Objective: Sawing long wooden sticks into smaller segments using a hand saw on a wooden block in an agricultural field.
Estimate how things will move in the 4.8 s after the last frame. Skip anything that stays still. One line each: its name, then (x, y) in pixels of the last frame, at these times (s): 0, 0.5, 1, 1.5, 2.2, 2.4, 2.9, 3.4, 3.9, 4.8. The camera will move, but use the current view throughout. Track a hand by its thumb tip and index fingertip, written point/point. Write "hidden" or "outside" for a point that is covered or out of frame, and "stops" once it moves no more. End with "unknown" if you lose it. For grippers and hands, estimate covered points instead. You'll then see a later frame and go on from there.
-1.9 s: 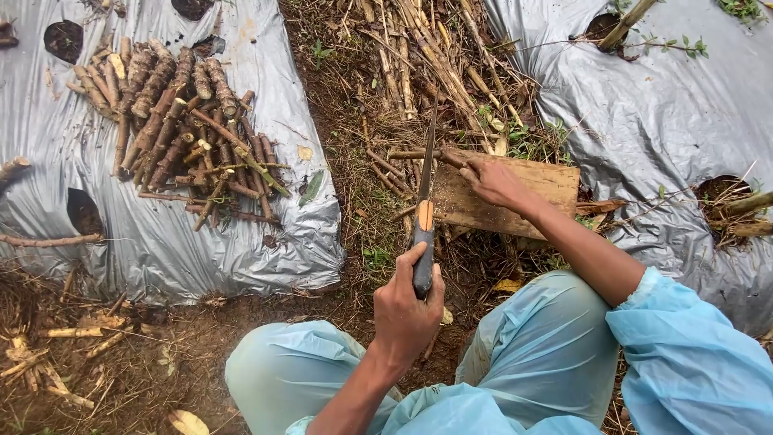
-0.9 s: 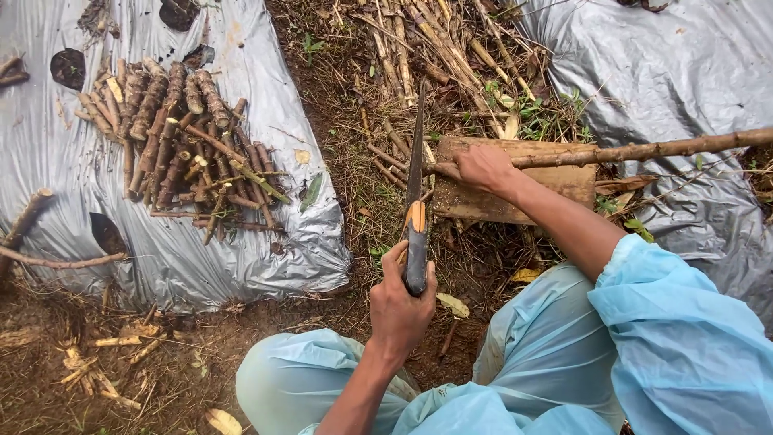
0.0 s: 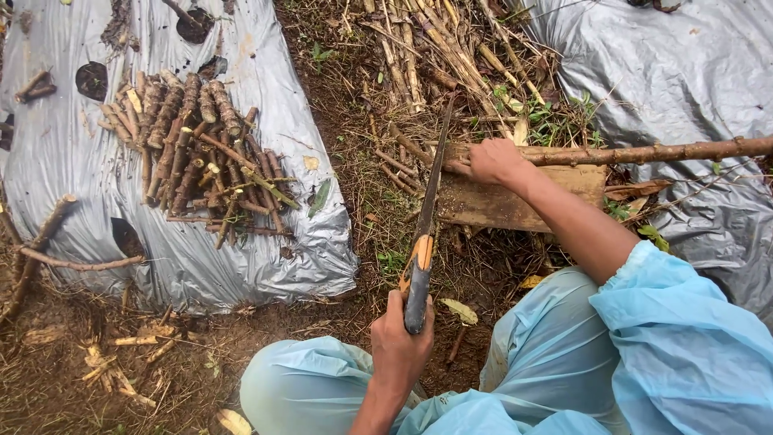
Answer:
hand saw with orange and black handle: (426, 227) (430, 232) (425, 240) (415, 258) (428, 217) (428, 230) (433, 224) (430, 214) (431, 210) (431, 224)
long knobby brown stick: (598, 156) (592, 160) (595, 174) (584, 175) (581, 198) (585, 175) (584, 193) (571, 193) (574, 190) (576, 197)
left hand: (430, 303)/(418, 306) (438, 309)/(429, 318) (427, 332)/(424, 333) (410, 352)/(407, 355) (427, 298)/(423, 299) (430, 327)/(424, 320) (445, 306)/(437, 318) (439, 295)/(437, 308) (443, 294)/(439, 307) (446, 311)/(442, 323)
right hand: (450, 168)/(487, 170) (451, 165)/(485, 170) (445, 165)/(480, 171) (443, 169)/(478, 173) (446, 170)/(461, 160) (444, 177)/(460, 166) (457, 151)/(469, 159) (445, 166)/(459, 153) (441, 154)/(457, 147) (448, 148)/(450, 143)

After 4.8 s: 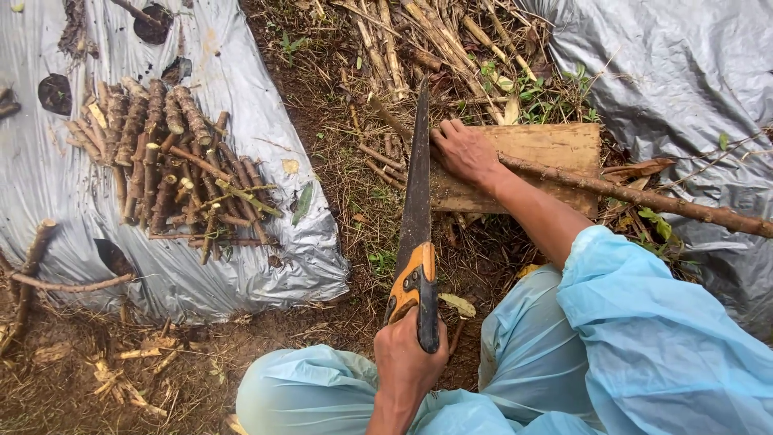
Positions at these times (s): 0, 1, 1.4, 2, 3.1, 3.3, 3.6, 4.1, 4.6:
hand saw with orange and black handle: (415, 230) (415, 197) (410, 249) (410, 248) (416, 209) (419, 208) (425, 208) (431, 215) (432, 184)
left hand: (436, 320)/(432, 334) (430, 276)/(423, 289) (428, 344)/(426, 354) (429, 346)/(424, 355) (442, 293)/(428, 316) (451, 295)/(429, 320) (457, 295)/(438, 312) (463, 299)/(442, 316) (450, 262)/(445, 273)
right hand: (437, 137)/(439, 130) (437, 153)/(432, 147) (440, 154)/(432, 148) (428, 156)/(437, 148) (426, 174)/(433, 157) (434, 166)/(439, 152) (436, 171)/(448, 157) (439, 159)/(447, 145) (441, 156)/(451, 147)

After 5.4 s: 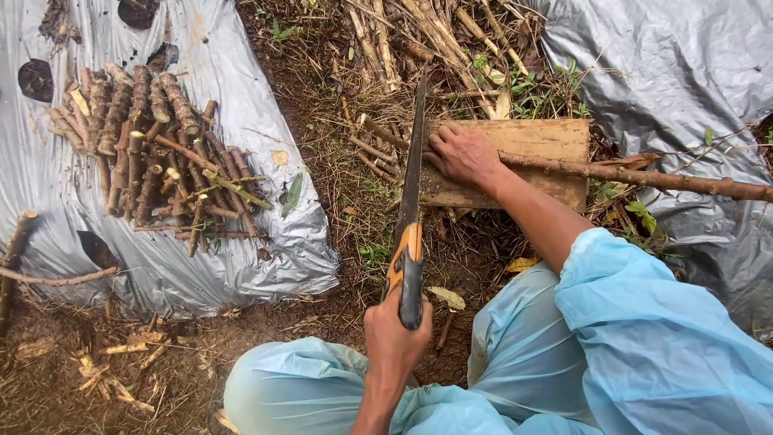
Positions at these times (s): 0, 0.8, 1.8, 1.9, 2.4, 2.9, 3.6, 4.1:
hand saw with orange and black handle: (409, 211) (413, 221) (398, 267) (404, 251) (400, 264) (407, 232) (410, 230) (410, 247)
long knobby brown stick: (572, 169) (565, 155) (571, 182) (564, 186) (571, 176) (570, 179) stops
left hand: (424, 301)/(419, 310) (430, 309)/(423, 314) (419, 357)/(416, 370) (429, 348)/(425, 367) (421, 364)/(403, 360) (431, 330)/(422, 320) (434, 324)/(417, 313) (437, 343)/(413, 328)
right hand: (424, 152)/(438, 142) (420, 179)/(433, 161) (419, 156)/(434, 148) (419, 152)/(437, 146) (420, 163)/(436, 151) (420, 164)/(426, 145) (423, 159)/(440, 149) (423, 158)/(436, 147)

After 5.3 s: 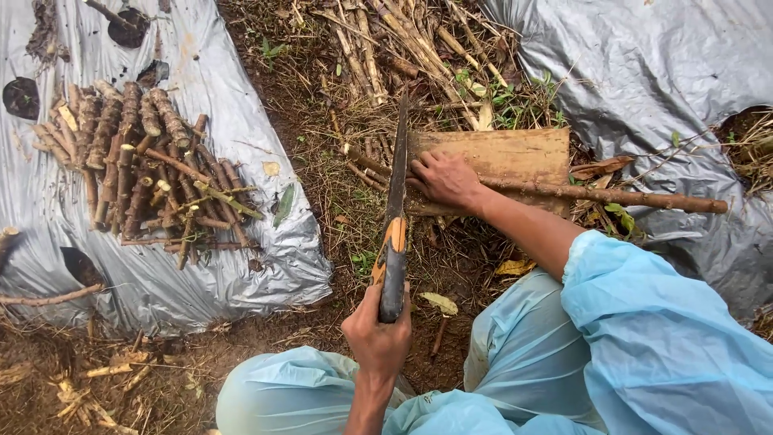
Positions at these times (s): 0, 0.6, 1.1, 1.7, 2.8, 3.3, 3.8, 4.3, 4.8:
hand saw with orange and black handle: (395, 214) (392, 212) (366, 215) (338, 207) (322, 296) stops
long knobby brown stick: (539, 190) (525, 194) (489, 193) (477, 178) (584, 180) (520, 189) (542, 188) (548, 214) (544, 224)
short stick segment: hidden hidden hidden hidden (357, 237) (331, 215) (337, 210) (337, 214) (210, 231)
left hand: (406, 289)/(397, 296) (413, 289)/(404, 295) (380, 287)/(374, 303) (375, 253)/(367, 259) (369, 239)/(361, 246) (345, 195)/(346, 221) (348, 193)/(348, 220) (358, 213)/(350, 211) (234, 190)/(232, 220)
right hand: (406, 177)/(417, 164) (412, 168)/(409, 141) (401, 150)/(401, 141) (423, 121)/(439, 151) (390, 219)/(417, 205) (370, 191)/(403, 178) (369, 188)/(406, 182) (365, 196)/(403, 194) (411, 213)/(428, 212)

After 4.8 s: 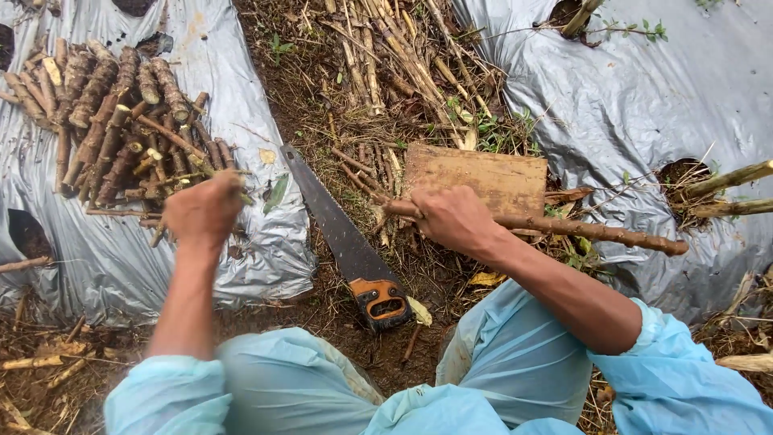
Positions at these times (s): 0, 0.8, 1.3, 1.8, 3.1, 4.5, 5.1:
hand saw with orange and black handle: (349, 247) (349, 247) (349, 247) (354, 236) (288, 213) (345, 198) (389, 216)
long knobby brown stick: (534, 224) (479, 188) (446, 193) (517, 167) (502, 168) (485, 174) (482, 171)
short stick segment: (199, 208) (357, 170) (349, 157) hidden hidden hidden hidden
left hand: (232, 169)/(225, 199) (365, 176)/(351, 152) (370, 147)/(360, 142) (407, 280)/(403, 282) (252, 270)/(233, 247) (363, 278)/(363, 296) (409, 285)/(402, 302)
right hand: (413, 208)/(428, 209) (426, 162)/(438, 168) (424, 214)/(430, 189) (424, 167)/(426, 154) (425, 156)/(433, 144) (415, 170)/(420, 166) (413, 168)/(425, 164)

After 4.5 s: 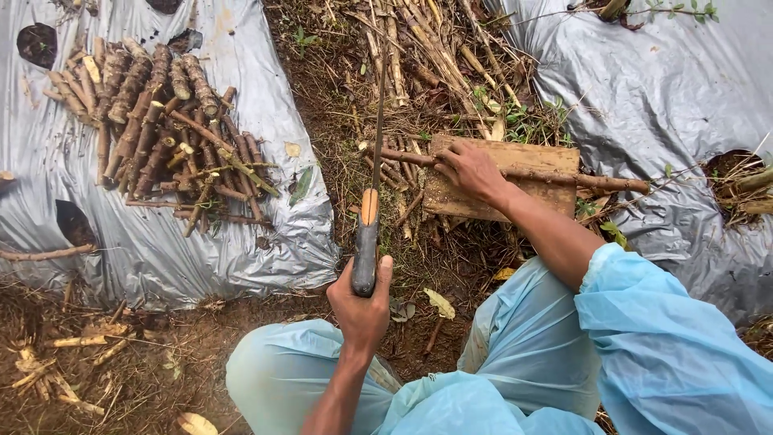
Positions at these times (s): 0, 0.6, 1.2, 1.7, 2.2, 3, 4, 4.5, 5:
hand saw with orange and black handle: (372, 181) (416, 202) (415, 200) (418, 203) (426, 208) (430, 205) (426, 211) (423, 208) (419, 209)
left hand: (384, 262)/(382, 279) (428, 272)/(420, 288) (431, 269)/(423, 288) (430, 271)/(423, 292) (445, 279)/(438, 300) (450, 281)/(441, 302) (445, 282)/(440, 298) (440, 279)/(434, 299) (438, 278)/(429, 300)
right hand: (437, 163)/(443, 159) (436, 160)/(448, 157) (436, 164)/(451, 160) (438, 152)/(453, 152) (431, 165)/(437, 152) (433, 167)/(437, 147) (663, 265)/(572, 216) unknown

